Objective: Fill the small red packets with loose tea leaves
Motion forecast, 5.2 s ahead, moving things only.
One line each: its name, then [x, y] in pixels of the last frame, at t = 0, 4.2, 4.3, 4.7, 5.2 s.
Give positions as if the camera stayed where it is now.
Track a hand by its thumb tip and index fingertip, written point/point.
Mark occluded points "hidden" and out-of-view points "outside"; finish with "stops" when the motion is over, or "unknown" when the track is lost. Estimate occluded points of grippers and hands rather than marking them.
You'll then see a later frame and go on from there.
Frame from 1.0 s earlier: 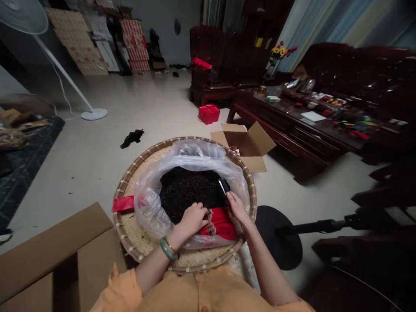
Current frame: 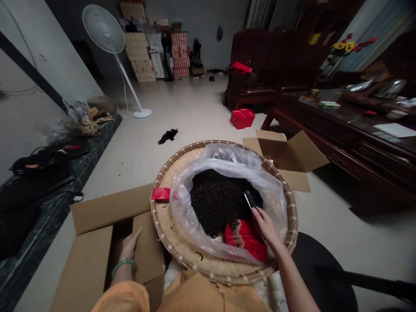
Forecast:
black handheld heat sealer: [250, 202] hidden hidden [260, 217] [268, 230]
large cardboard box: [114, 256] [127, 213] stops
left hand: [142, 227]/[143, 231] [246, 246]/[247, 247] [245, 238]/[243, 239] [221, 217]/[216, 216] [217, 217]/[215, 218]

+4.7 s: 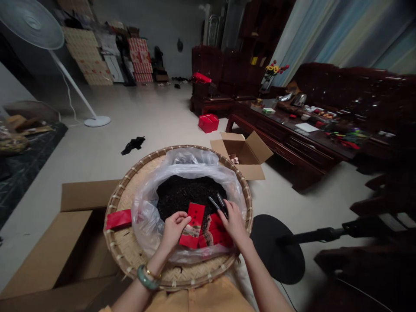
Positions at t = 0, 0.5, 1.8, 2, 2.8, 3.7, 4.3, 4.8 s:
red tea packet: [193, 224] [189, 227] [188, 222] [179, 222] [171, 215] [169, 213] [179, 208] [188, 198]
handful of dark tea leaves: hidden hidden hidden hidden hidden [193, 203] [202, 193] [201, 184]
left hand: [191, 217]/[187, 217] [187, 218]/[186, 219] [184, 229]/[188, 211] [180, 226]/[180, 210] [174, 219]/[168, 207] [174, 217]/[165, 206] [182, 213]/[176, 200] [190, 205]/[184, 192]
right hand: [219, 210]/[220, 199] [197, 214]/[192, 210] [191, 209]/[178, 219] [199, 200]/[185, 213] [190, 224]/[186, 203] [204, 192]/[195, 194] [209, 182]/[204, 183] [211, 171]/[202, 173]

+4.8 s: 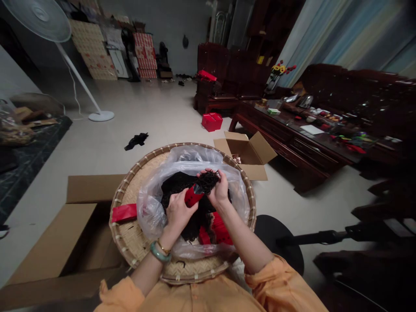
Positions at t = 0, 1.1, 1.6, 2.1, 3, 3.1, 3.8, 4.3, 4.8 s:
red tea packet: [193, 195] [192, 196] [192, 198] [191, 198] [186, 200] [185, 200] [186, 200] [186, 202] [187, 205]
handful of dark tea leaves: [207, 181] [199, 187] hidden hidden hidden hidden hidden hidden hidden
left hand: [195, 202]/[190, 189] [195, 203]/[189, 189] [195, 204]/[190, 188] [185, 198]/[188, 190] [183, 201]/[182, 195] [183, 201]/[181, 196] [182, 201]/[186, 195] [182, 206]/[189, 203] [180, 204]/[184, 203]
right hand: [218, 169]/[208, 171] [207, 173]/[197, 178] [205, 167]/[196, 172] [212, 162]/[196, 163] [204, 190]/[201, 180] [203, 191]/[199, 180] [192, 200]/[189, 199] [189, 197]/[184, 191] [196, 197]/[193, 189]

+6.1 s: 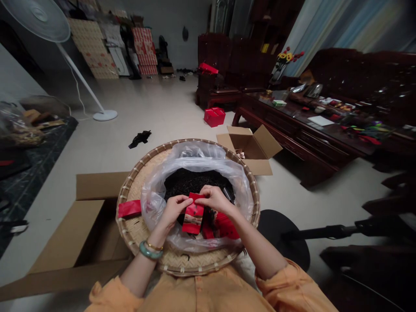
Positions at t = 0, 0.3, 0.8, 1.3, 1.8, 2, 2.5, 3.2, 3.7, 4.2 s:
red tea packet: [193, 214] [194, 206] [189, 207] [187, 209] [186, 211] [185, 212] [187, 206] [187, 208] [184, 213] [187, 210]
left hand: [194, 200]/[193, 202] [199, 209]/[198, 200] [193, 207]/[194, 199] [181, 197]/[194, 204] [180, 202]/[191, 205] [178, 205]/[190, 205] [182, 199]/[190, 199] [180, 205]/[190, 199] stops
right hand: [196, 202]/[200, 203] [197, 195]/[200, 198] [196, 202]/[195, 202] [204, 184]/[199, 177] [200, 189]/[198, 180] [200, 188]/[197, 182] [205, 188]/[201, 186] [192, 195]/[183, 190] [189, 213]/[188, 209] [191, 213]/[188, 205]

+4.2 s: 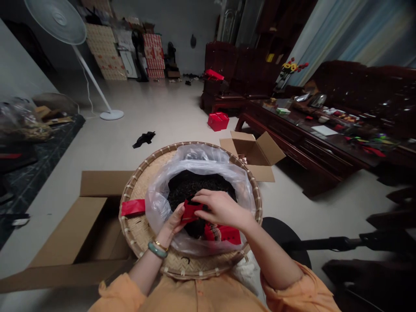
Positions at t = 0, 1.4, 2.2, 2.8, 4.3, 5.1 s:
red tea packet: [191, 211] [201, 213] [198, 211] [197, 213] [199, 223] [198, 224]
black handheld heat sealer: [238, 203] [238, 203] [233, 196] [231, 197] [216, 204] [210, 204]
left hand: [185, 207]/[195, 203] [201, 198]/[202, 197] [205, 206]/[206, 203] [203, 207]/[204, 205] [202, 202]/[203, 201] [200, 202]/[203, 201]
right hand: [196, 214]/[192, 207] [204, 198]/[204, 198] [223, 196]/[226, 189] [224, 205]/[227, 193] [208, 211]/[204, 204] [207, 211]/[204, 205]

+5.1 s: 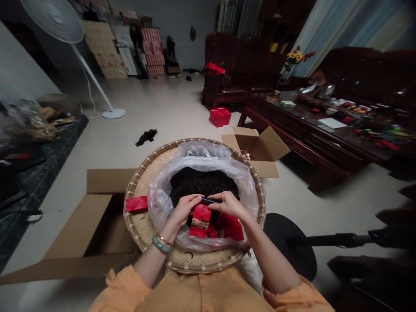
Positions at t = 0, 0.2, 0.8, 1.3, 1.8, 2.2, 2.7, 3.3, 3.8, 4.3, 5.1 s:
red tea packet: [201, 220] [200, 221] [201, 220] [203, 215] [203, 212] [203, 212] [198, 210] [202, 214] [200, 208] [201, 209] [205, 216]
black handheld heat sealer: [211, 201] [211, 201] [212, 200] [213, 198] [214, 193] [212, 192] [226, 183] [210, 194] [230, 187] [229, 204] [246, 214]
left hand: [203, 199]/[205, 197] [203, 199]/[206, 198] [204, 198]/[206, 197] [204, 197]/[211, 202] [200, 194]/[213, 205] [200, 193]/[213, 205] [197, 194]/[208, 208] [200, 196]/[212, 210] [194, 193]/[209, 204] [193, 197]/[205, 201] [203, 202]/[202, 206]
right hand: [210, 207]/[206, 201] [210, 207]/[206, 203] [211, 206]/[207, 202] [213, 204]/[209, 198] [216, 199]/[213, 191] [216, 197]/[211, 193] [228, 189]/[223, 189] [211, 197]/[209, 196] [227, 194]/[229, 187] [229, 209]/[233, 198] [213, 206]/[214, 197]

